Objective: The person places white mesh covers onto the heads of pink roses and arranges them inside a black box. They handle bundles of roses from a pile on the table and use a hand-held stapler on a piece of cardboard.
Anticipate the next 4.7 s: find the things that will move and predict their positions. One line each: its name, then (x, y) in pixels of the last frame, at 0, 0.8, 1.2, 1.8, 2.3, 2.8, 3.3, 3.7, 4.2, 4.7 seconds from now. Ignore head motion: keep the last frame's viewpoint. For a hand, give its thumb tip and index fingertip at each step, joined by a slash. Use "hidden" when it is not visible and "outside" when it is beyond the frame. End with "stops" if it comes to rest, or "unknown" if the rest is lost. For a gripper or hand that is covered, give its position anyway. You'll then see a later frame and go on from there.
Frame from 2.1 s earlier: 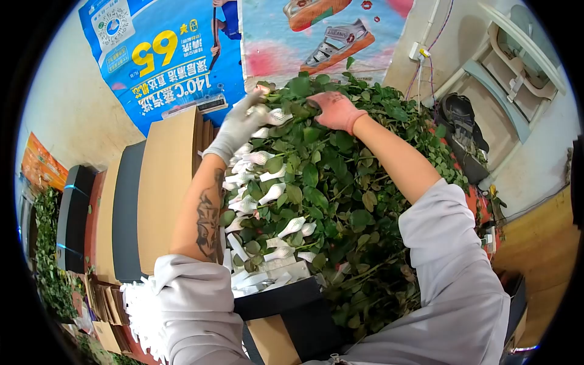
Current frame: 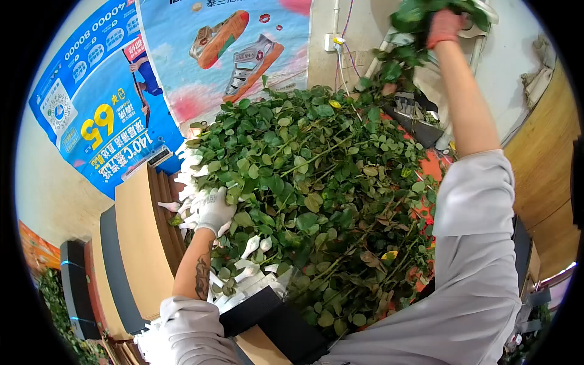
bunch of leafy pink roses: (420, 27) (234, 121) (463, 47) (392, 43) (504, 77) (465, 48) (340, 279) (307, 315) (291, 326) (297, 331)
left hand: (233, 203)/(225, 191) (177, 136)/(196, 139) (247, 196)/(242, 193) (229, 207)/(223, 208) (218, 220)/(214, 213) (221, 216)/(215, 212) (141, 328)/(134, 308) outside outside/(240, 359) outside/(253, 362)
right hand: (441, 5)/outside (247, 130)/(241, 101) (482, 42)/(488, 37) (401, 23)/(415, 15) (534, 75)/(539, 70) (463, 28)/(465, 5) (358, 334)/(325, 325) (303, 348)/(281, 325) (286, 355)/(268, 345) (279, 356)/(265, 347)

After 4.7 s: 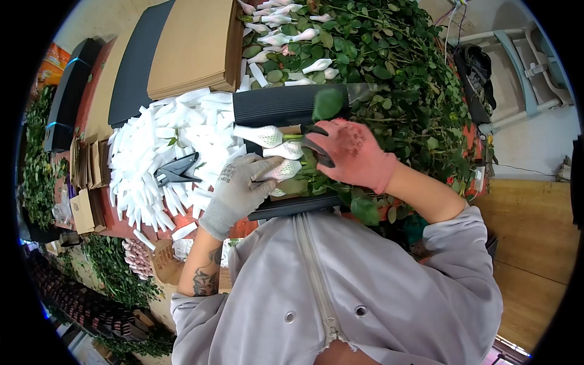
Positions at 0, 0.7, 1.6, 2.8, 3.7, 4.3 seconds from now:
bunch of leafy pink roses: (319, 166) (321, 170) (337, 161) stops
leafy rose with white mesh cover: hidden hidden hidden (348, 125) outside outside
left hand: (274, 184)/(277, 162) (296, 191)/(293, 159) (302, 195)/(298, 159) (301, 175)/(308, 134) (308, 170)/(305, 135) (306, 174)/(302, 137)
right hand: (319, 161)/(314, 139) (311, 162)/(300, 139) (323, 128)/(312, 120) (383, 128)/(374, 115) outside (360, 48)/(349, 22)

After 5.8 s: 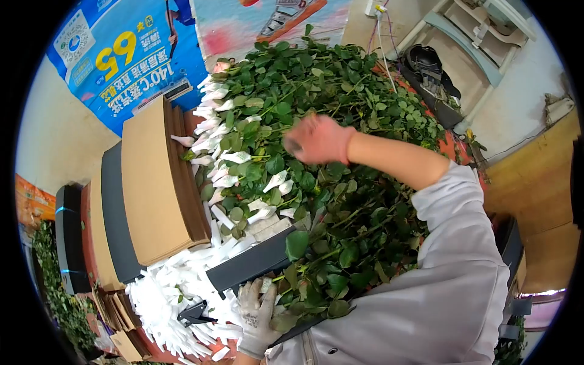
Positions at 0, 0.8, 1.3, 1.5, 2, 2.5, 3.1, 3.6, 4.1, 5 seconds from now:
long-stemmed rose with white mesh cover: (278, 153) outside (260, 112) (284, 50) (482, 8) (281, 125) (331, 289) (307, 278) (355, 333) (312, 284)
left hand: (287, 313)/(273, 286) (277, 320)/(269, 297) (270, 303)/(265, 283) (260, 319)/(255, 302) (247, 332)/(241, 312) outside/(157, 283) (280, 337)/(275, 318) (257, 324)/(251, 308) (278, 318)/(266, 297) (267, 320)/(262, 308)
right hand: (299, 149)/(297, 145) (363, 28)/(355, 20) (332, 103)/(321, 98) (353, 66)/(341, 58) (469, 29)/(470, 23) (404, 143)/(383, 117) (382, 267)/(375, 258) (317, 284)/(295, 277) (368, 350)/outside (291, 311)/(285, 306)

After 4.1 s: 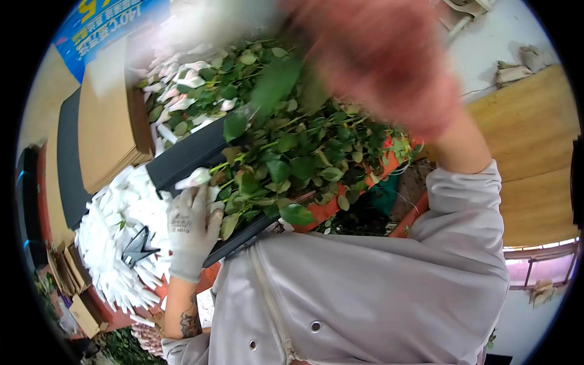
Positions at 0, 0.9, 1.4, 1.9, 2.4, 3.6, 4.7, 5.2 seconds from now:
long-stemmed rose with white mesh cover: (283, 59) (251, 170) (251, 170) (251, 170) (251, 170) (228, 158) (247, 155) (247, 155)
white mesh cover: hidden hidden (198, 201) (198, 201) (198, 201) (198, 201) (187, 212) hidden
left hand: (216, 212)/(203, 185) (204, 214)/(199, 200) (206, 244)/(202, 236) (164, 260)/(162, 252) (226, 249)/(220, 231) (222, 239)/(212, 220) (163, 229)/(160, 221) (239, 231)/(212, 202)
right hand: (298, 57)/(255, 26) (229, 195)/(222, 189) (247, 224)/(230, 216) (243, 218)/(227, 214) (239, 207)/(224, 198) (234, 200)/(221, 186) (226, 198)/(218, 195) (242, 198)/(216, 186)

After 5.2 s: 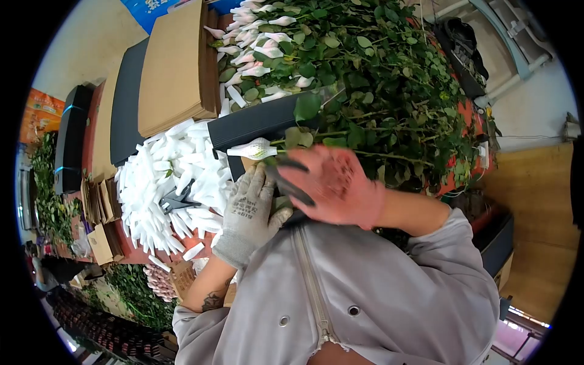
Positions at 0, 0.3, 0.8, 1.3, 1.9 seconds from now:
single rose with white mesh cover: (306, 148) (300, 149) hidden (294, 154) (289, 152)
right hand: (301, 181)/(277, 162) (288, 143)/(285, 132) unknown

